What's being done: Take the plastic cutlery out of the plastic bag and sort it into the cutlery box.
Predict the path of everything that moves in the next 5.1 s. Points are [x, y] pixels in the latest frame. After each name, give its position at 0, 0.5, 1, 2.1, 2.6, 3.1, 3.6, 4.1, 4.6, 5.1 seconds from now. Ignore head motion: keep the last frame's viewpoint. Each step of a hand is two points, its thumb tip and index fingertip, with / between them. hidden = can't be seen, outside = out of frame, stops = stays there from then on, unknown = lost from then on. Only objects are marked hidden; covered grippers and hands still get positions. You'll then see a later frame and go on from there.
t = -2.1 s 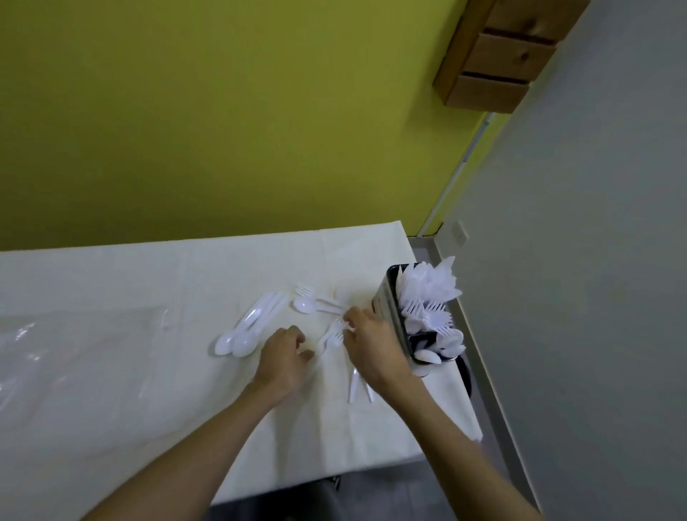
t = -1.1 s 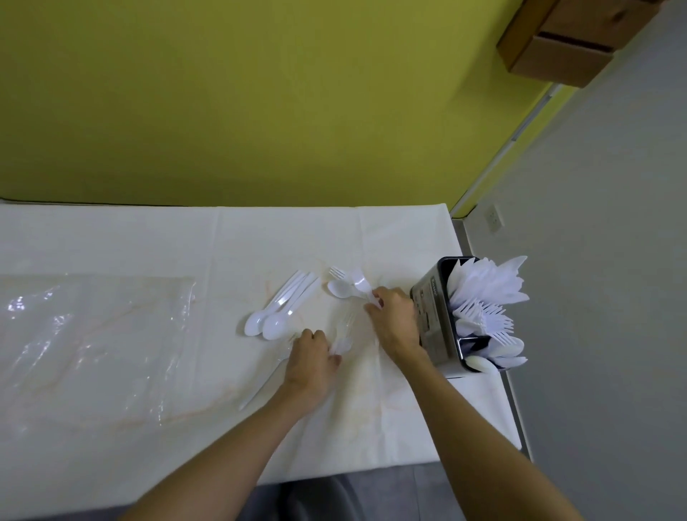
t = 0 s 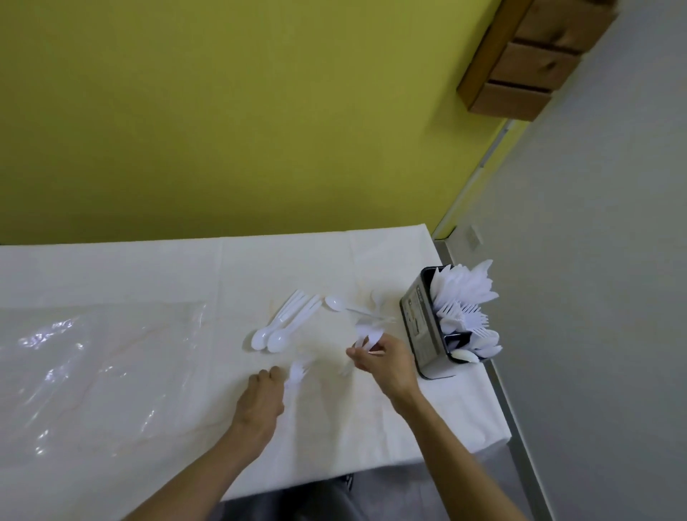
bunch of white plastic forks: [292, 378] [358, 325] [435, 292] [466, 307] [459, 307] [446, 305] [449, 304] [461, 303] [457, 316] hidden
bunch of white plastic forks: [365, 343] [471, 308] [501, 301] [489, 318] [494, 320] [490, 320] [484, 316] [487, 308] hidden hidden
left hand: [273, 391]/[276, 378] [365, 331]/[356, 339] [449, 298]/[441, 306] [457, 322]/[460, 309] [457, 321]/[456, 310] [448, 317]/[455, 309] [452, 316]/[454, 308] [458, 322]/[450, 312] [436, 327]/[445, 309] [336, 326]/[338, 317]
right hand: [349, 352]/[357, 356] [441, 316]/[450, 319] [477, 309]/[495, 315] [471, 327]/[479, 300] [468, 316]/[470, 289] [461, 314]/[457, 288] [445, 304]/[455, 298] [474, 306]/[485, 280] [470, 332]/[467, 302] [380, 323]/[376, 306]

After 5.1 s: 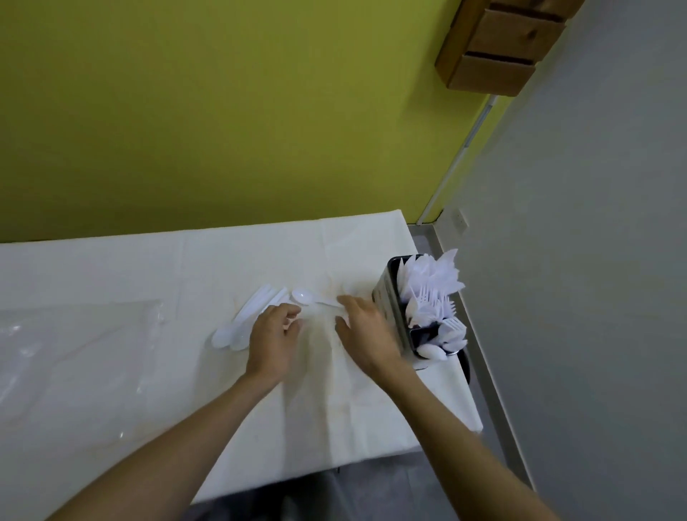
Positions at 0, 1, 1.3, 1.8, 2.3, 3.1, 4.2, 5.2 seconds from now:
bunch of white plastic spoons: [247, 320] [235, 330] [242, 339] [250, 336] [279, 337] [409, 288] [428, 337] hidden
pair of white plastic spoons: [320, 301] [312, 310] [317, 331] [314, 340] [368, 322] [471, 317] [459, 343] hidden
left hand: [297, 322]/[300, 313] [209, 347]/[227, 333] [227, 352]/[252, 345] [266, 344]/[249, 345] [285, 345]/[284, 344] [426, 305]/[423, 298] [437, 341]/[431, 328] [374, 284]/[371, 262]
right hand: [342, 318]/[339, 301] [327, 324]/[334, 318] [317, 344]/[328, 335] [320, 354]/[327, 348] [354, 330]/[350, 325] [451, 327]/[450, 333] [443, 350]/[449, 331] [404, 360]/[447, 339]

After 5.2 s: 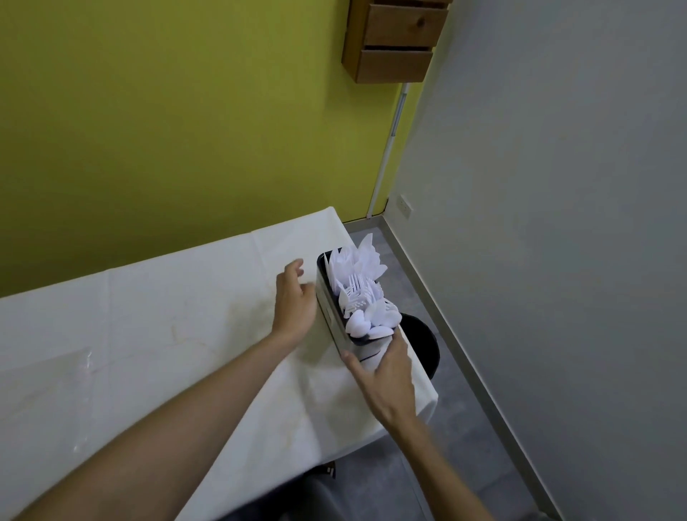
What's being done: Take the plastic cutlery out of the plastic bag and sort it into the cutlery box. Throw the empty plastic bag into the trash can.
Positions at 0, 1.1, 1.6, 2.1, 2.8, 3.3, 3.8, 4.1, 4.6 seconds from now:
metal cutlery box with black rim: [350, 307] [184, 274] stops
clear plastic bag: [41, 414] [41, 414] outside [90, 433] [220, 394] [214, 403] [157, 438] [187, 424] [424, 263]
left hand: [307, 284]/[303, 263] [127, 277]/[126, 280] [75, 377]/[38, 379] [220, 393]/[198, 382] [236, 406]/[203, 378] [133, 429]/[98, 441] [147, 435]/[143, 428] [176, 429]/[179, 407] [401, 290]/[417, 307]
right hand: [345, 350]/[386, 321] [229, 268]/[217, 237] [256, 318]/[264, 286] [303, 350]/[288, 333] [277, 390]/[277, 349] [308, 361]/[327, 359] [210, 380]/[227, 370] [256, 400]/[267, 383] [421, 316]/[417, 307]

